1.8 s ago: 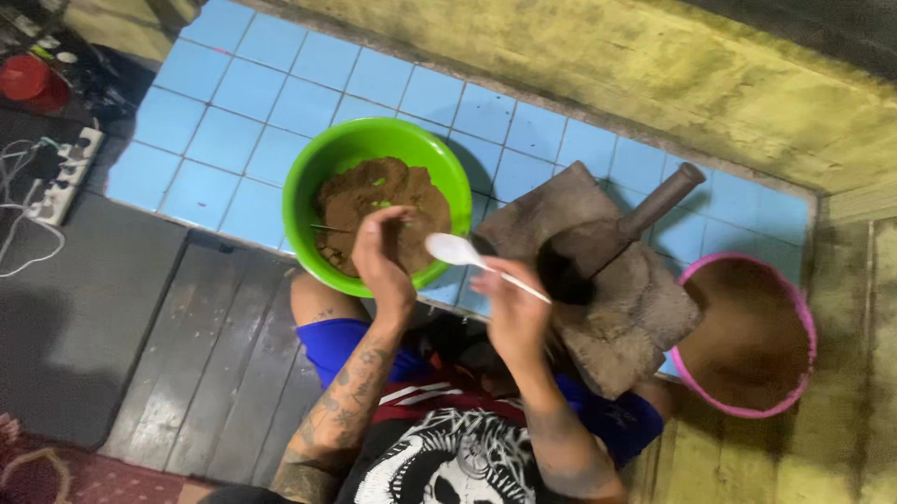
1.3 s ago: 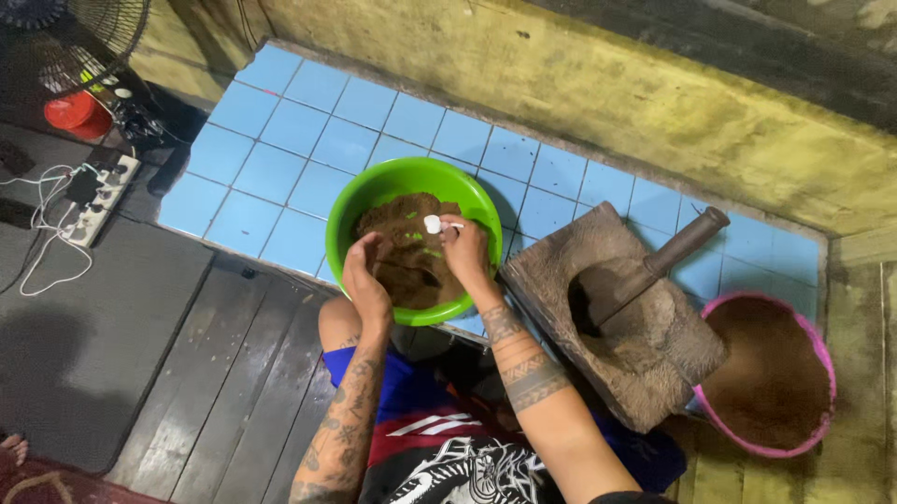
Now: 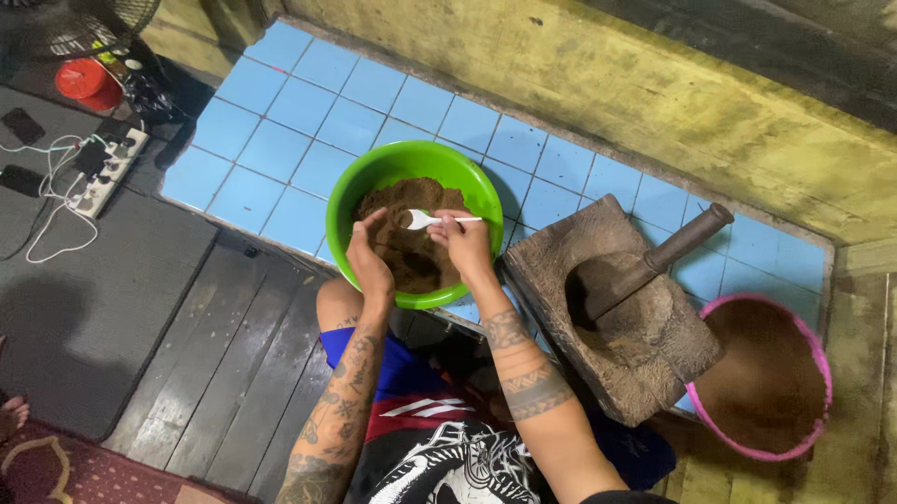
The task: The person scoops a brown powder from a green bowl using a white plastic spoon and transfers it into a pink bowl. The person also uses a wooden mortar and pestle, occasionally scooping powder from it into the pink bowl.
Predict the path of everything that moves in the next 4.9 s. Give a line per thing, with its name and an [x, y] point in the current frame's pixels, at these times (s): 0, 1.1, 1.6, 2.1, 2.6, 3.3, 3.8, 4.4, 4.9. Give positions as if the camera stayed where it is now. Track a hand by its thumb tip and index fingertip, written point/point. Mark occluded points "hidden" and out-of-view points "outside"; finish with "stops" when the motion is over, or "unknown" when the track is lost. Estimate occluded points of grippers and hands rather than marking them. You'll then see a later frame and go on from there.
white plastic spoon: [439, 220] [564, 252] [653, 315] [656, 328] [666, 332] [470, 265] [427, 227] [453, 221] [526, 235]
left hand: [356, 226]/[383, 210] [469, 205]/[502, 194] [590, 244]/[613, 240] [615, 255]/[630, 269] [605, 270]/[617, 281] [407, 229]/[418, 221] [363, 230]/[374, 221] [372, 220]/[387, 207] [430, 221]/[450, 196]
right hand: [446, 216]/[437, 211] [584, 256]/[569, 243] [670, 326]/[658, 310] [666, 338]/[654, 322] [666, 335]/[657, 325] [471, 267]/[465, 261] [429, 224]/[422, 221] [466, 218]/[454, 212] [545, 231]/[526, 226]

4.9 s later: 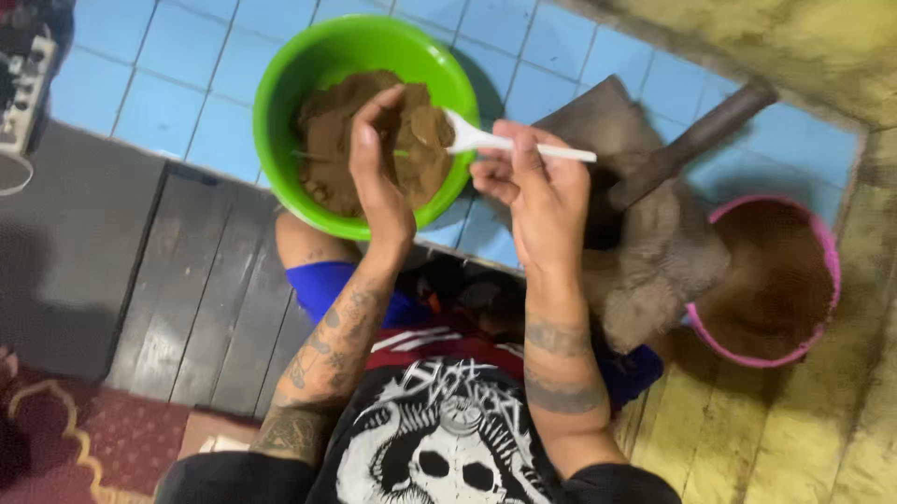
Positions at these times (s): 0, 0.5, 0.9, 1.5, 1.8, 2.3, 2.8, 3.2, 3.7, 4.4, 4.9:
white plastic spoon: [499, 141] [663, 250] [681, 269] [668, 264] [614, 254] [415, 109] [386, 121] [403, 127] [453, 125] [680, 254] [666, 263]
left hand: [366, 130]/[395, 94] [589, 175]/[614, 169] [643, 190]/[659, 198] [620, 188]/[640, 194] [489, 169]/[524, 160] [308, 145]/[336, 134] [297, 143]/[317, 130] [299, 131]/[312, 109] [328, 104]/[368, 67] [630, 169]/[656, 169] [632, 174]/[651, 180]
right hand: [523, 135]/[500, 129] [694, 261]/[672, 241] [701, 281]/[683, 262] [681, 278]/[664, 262] [632, 270]/[611, 252] [421, 119]/[412, 102] [393, 115]/[383, 110] [415, 123]/[403, 116] [473, 121]/[458, 111] [701, 264]/[682, 245] [678, 268]/[660, 252]

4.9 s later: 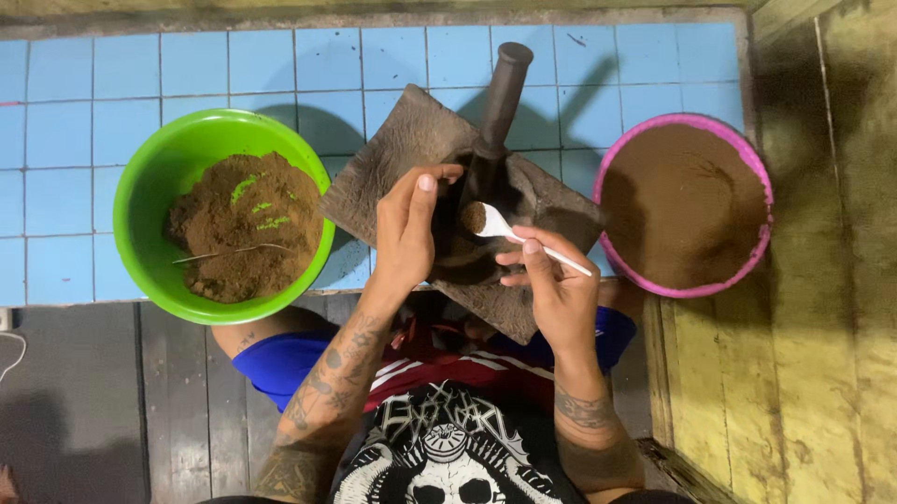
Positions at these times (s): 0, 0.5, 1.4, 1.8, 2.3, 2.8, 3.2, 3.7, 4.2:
white plastic spoon: [521, 239] [516, 244] [481, 248] [334, 281] [279, 216] [274, 207] [285, 210] [266, 204] [426, 215]
left hand: [422, 177]/[460, 171] [426, 182]/[462, 175] [334, 215]/[388, 199] [222, 257]/[263, 233] [145, 239]/[191, 221] [128, 235]/[171, 213] [135, 229]/[179, 205] [92, 231]/[158, 185] [252, 199]/[318, 158]
right hand: [530, 241]/[516, 230] [521, 247]/[509, 232] [495, 260]/[484, 243] [341, 292]/[335, 281] [281, 216]/[271, 210] [273, 198]/[268, 198] [292, 203]/[283, 201] [273, 193]/[268, 191] [445, 214]/[434, 201]

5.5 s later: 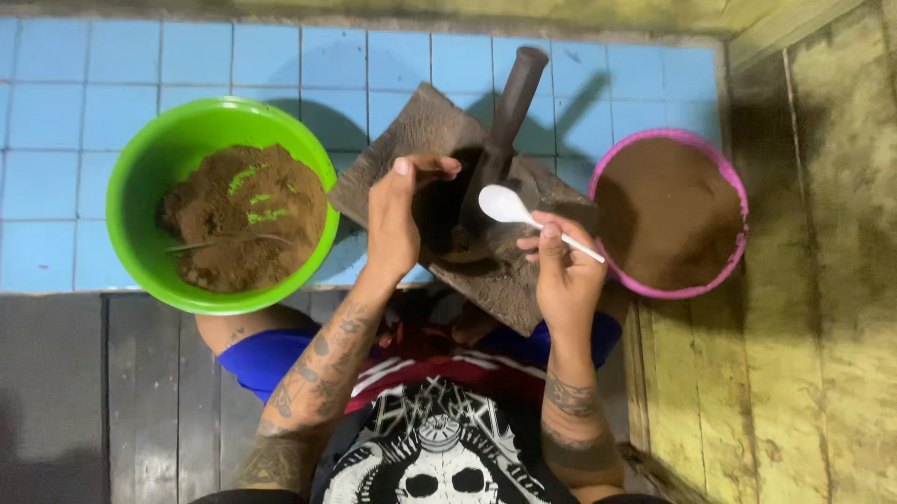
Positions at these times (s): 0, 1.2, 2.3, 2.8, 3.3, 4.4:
white plastic spoon: [537, 224] [270, 213] [272, 194] [277, 184] [393, 194] [555, 230]
left hand: [396, 159]/[452, 166] [123, 221]/[160, 195] [109, 214]/[145, 169] [124, 203]/[171, 139] [221, 206]/[273, 146] [416, 164]/[460, 137]
right hand: [551, 227]/[537, 220] [274, 208]/[266, 207] [280, 184]/[271, 181] [286, 174]/[278, 169] [412, 189]/[400, 179] [578, 230]/[558, 221]

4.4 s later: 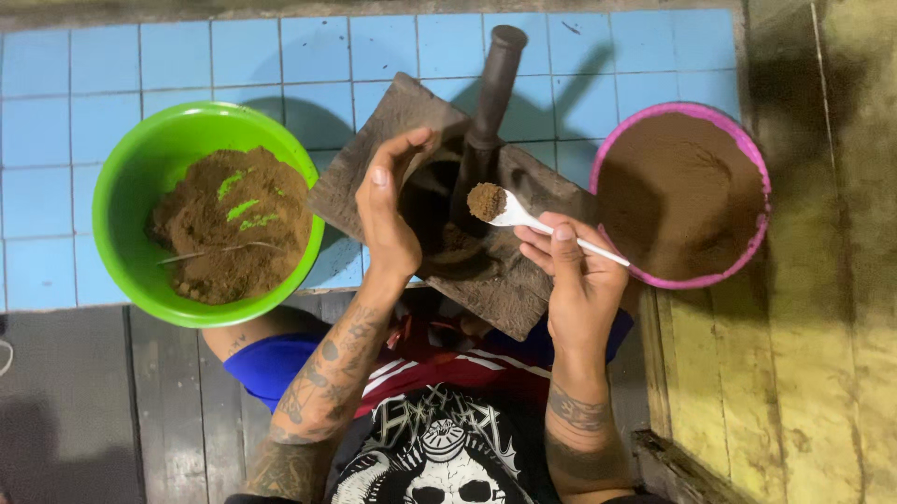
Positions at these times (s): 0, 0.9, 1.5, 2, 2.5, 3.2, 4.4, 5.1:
white plastic spoon: [541, 227] [456, 220] [231, 218] [254, 191] [258, 189] [254, 193] [271, 216] [429, 215]
left hand: [375, 169]/[429, 133] [279, 230]/[339, 180] [94, 252]/[152, 211] [110, 227]/[146, 199] [74, 227]/[130, 192] [110, 221]/[152, 192] [129, 219]/[167, 156] [291, 181]/[333, 126]
right hand: [564, 227]/[545, 216] [471, 226]/[461, 211] [231, 216]/[224, 211] [265, 181]/[250, 185] [254, 182]/[251, 181] [253, 186]/[248, 184] [273, 213]/[270, 201] [441, 217]/[429, 201]

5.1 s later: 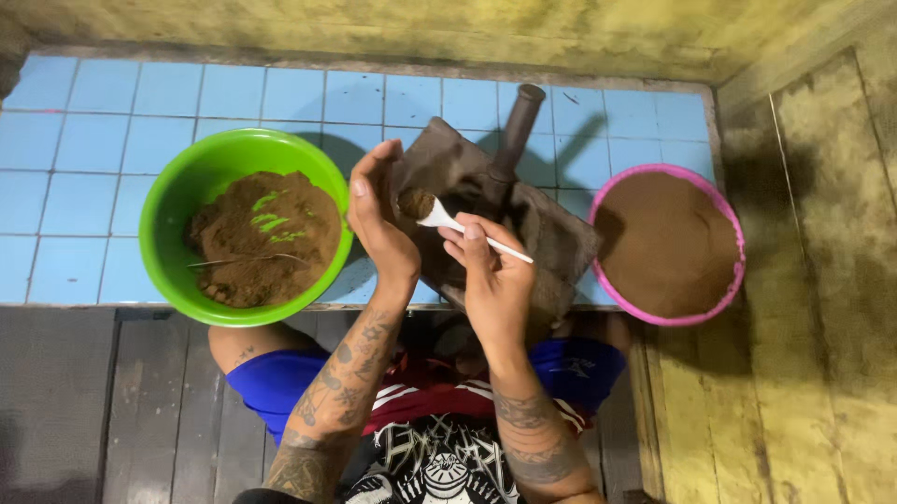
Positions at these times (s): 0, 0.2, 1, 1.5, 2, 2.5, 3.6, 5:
white plastic spoon: [460, 227] [514, 245] [532, 249] [392, 260] [290, 237] [267, 232] [287, 226] [433, 230]
left hand: [353, 184]/[388, 147] [423, 183]/[462, 170] [405, 184]/[455, 183] [225, 228]/[285, 201] [139, 238]/[198, 212] [115, 236]/[198, 200] [164, 231]/[218, 185] [305, 200]/[356, 146]
right hand: [472, 228]/[460, 217] [526, 248]/[510, 236] [544, 251]/[532, 241] [395, 269]/[390, 257] [290, 239]/[284, 233] [269, 228]/[258, 227] [294, 225]/[287, 218] [444, 239]/[436, 221]

